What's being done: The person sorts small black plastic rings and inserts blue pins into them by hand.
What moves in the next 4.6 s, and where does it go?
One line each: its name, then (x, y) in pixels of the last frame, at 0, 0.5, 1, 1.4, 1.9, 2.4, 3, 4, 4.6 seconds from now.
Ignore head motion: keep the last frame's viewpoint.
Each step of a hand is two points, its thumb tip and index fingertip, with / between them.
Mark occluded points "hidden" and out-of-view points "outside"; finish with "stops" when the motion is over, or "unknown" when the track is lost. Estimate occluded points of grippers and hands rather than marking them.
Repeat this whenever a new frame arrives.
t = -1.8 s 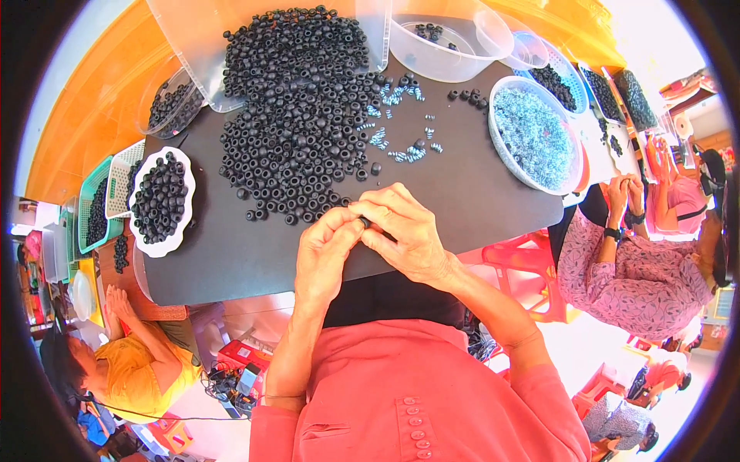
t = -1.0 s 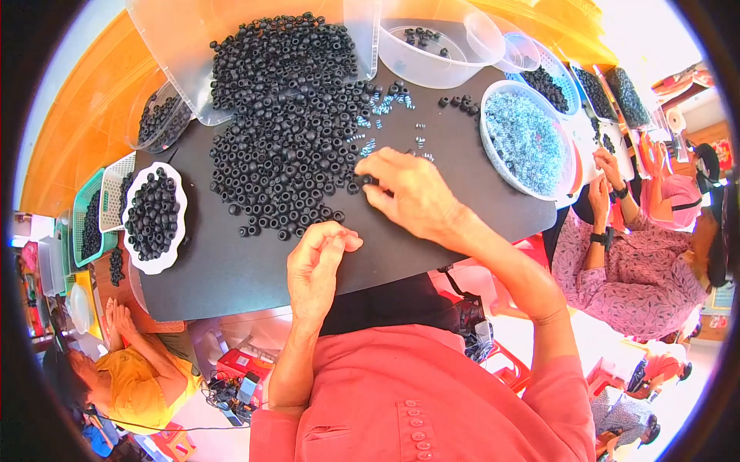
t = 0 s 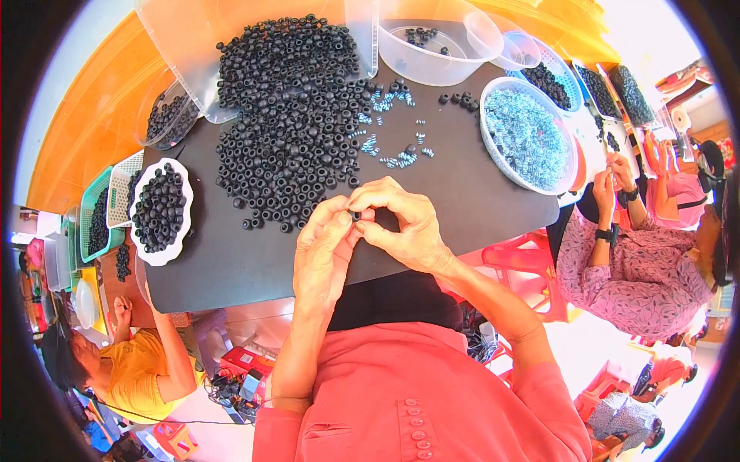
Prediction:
black plastic ring: (356, 216) (359, 223) (358, 233) hidden hidden hidden (368, 218) (358, 228) (353, 222)
small blue pin: hidden hidden hidden hidden hidden hidden (373, 214) (358, 226) (353, 221)
left hand: (341, 216)/(348, 198) (344, 225)/(357, 206) (349, 232)/(357, 221) (350, 225)/(359, 220) (349, 224)/(355, 213) (348, 222)/(355, 213) (371, 224)/(371, 212) (356, 234)/(361, 224) (352, 229)/(357, 218)
right hand: (361, 228)/(356, 206) (361, 235)/(353, 214) (394, 147)/(387, 142) (395, 146)/(393, 141) (395, 134)/(392, 128) (379, 134)/(376, 127) (379, 214)/(375, 208) (368, 170)/(363, 163) (370, 183)/(363, 176)

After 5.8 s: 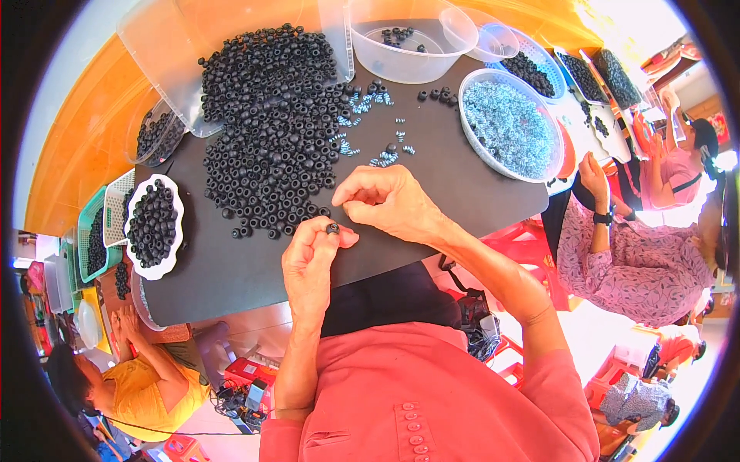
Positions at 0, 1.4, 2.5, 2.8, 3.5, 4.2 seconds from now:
black plastic ring: (332, 229) (343, 224) (355, 198) hidden hidden hidden
left hand: (329, 234)/(336, 224) (337, 232)/(344, 216) (328, 240)/(341, 229) (342, 267)/(357, 258) (325, 266)/(339, 257) (324, 264)/(339, 256)
right hand: (351, 208)/(344, 200) (354, 236)/(337, 215) (357, 203)/(356, 187) (408, 42)/(415, 30) (408, 118)/(402, 111) (393, 102)/(388, 99)

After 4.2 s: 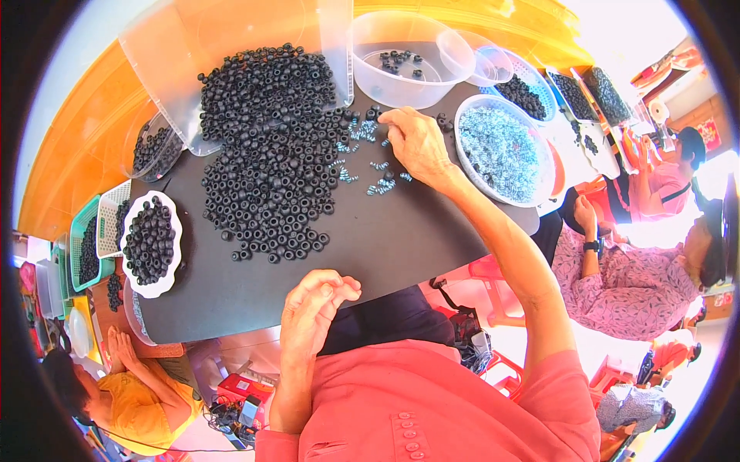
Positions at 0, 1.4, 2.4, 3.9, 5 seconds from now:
black plastic ring: hidden (321, 242) (325, 257) (332, 258) (337, 258)
left hand: (324, 288)/(338, 281) (311, 289)/(321, 281) (313, 267)/(322, 259) (331, 262)/(334, 251) (335, 266)/(337, 256)
right hand: (391, 127)/(386, 125) (326, 249)/(317, 232) (332, 249)/(320, 235) (397, 153)/(393, 146) (343, 185)/(336, 179)

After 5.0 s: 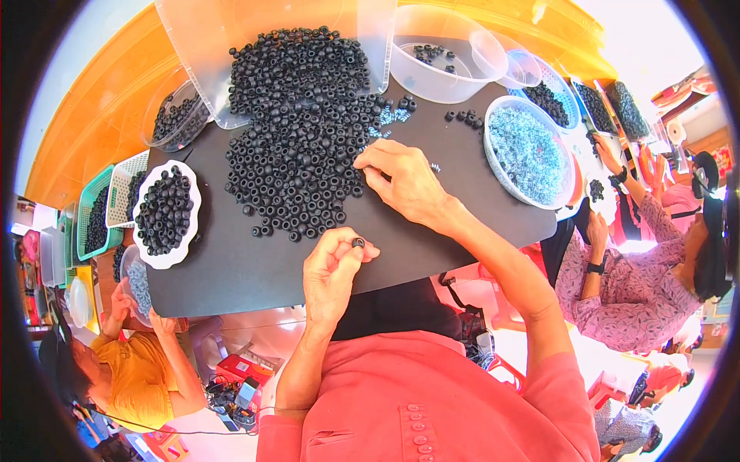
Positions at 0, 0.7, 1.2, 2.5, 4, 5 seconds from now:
black plastic ring: (358, 243) (347, 246) (340, 244) (366, 241) (373, 233) (372, 250)
left hand: (356, 250)/(359, 241) (348, 252)/(349, 242) (341, 250)/(343, 238) (365, 248)/(368, 235) (368, 241)/(374, 231) (366, 251)/(375, 245)
right hand: (370, 170)/(364, 163) (348, 180)/(350, 176) (360, 217)/(353, 208) (379, 238)/(367, 233) (381, 242)/(371, 223) (379, 253)/(372, 238)

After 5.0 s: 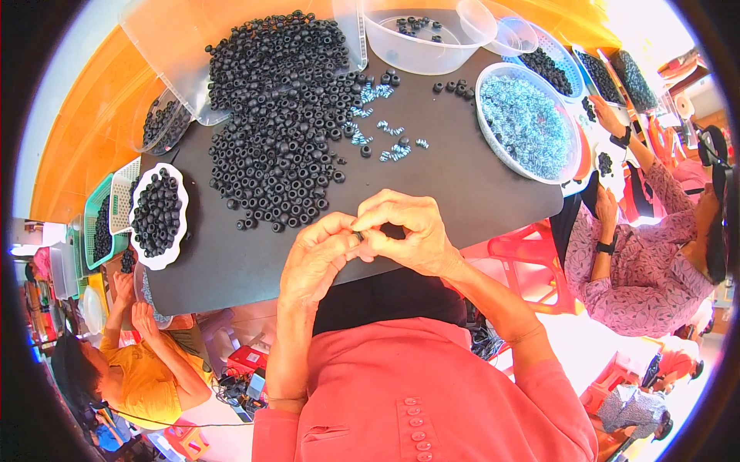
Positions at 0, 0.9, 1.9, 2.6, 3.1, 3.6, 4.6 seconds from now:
black plastic ring: (358, 236) (359, 226) (344, 222) (360, 242) (350, 229) (362, 226) hidden
left hand: (352, 237)/(362, 230) (348, 234)/(355, 223) (342, 231)/(342, 222) (358, 254)/(360, 243) (342, 236)/(352, 226) (351, 230)/(358, 221) (353, 231)/(359, 227)
right hand: (365, 238)/(356, 223) (354, 240)/(356, 209) (371, 211)/(376, 210) (363, 237)/(388, 244) (361, 232)/(366, 217) (357, 238)/(358, 209) (441, 34)/(451, 20)

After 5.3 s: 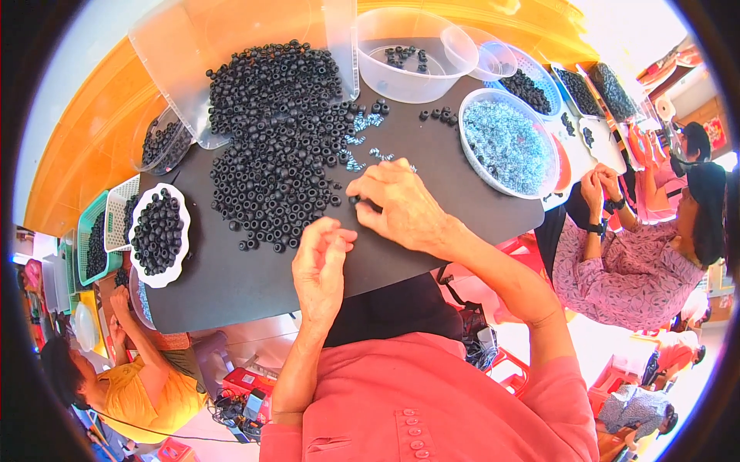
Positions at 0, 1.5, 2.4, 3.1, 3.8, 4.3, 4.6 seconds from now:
black plastic ring: (355, 200) (352, 224) (347, 230) (349, 226) stops
right hand: (363, 205)/(357, 195) (368, 210)/(364, 207) (341, 182)/(334, 174) (361, 225)/(360, 220) (366, 227)/(356, 219) stops

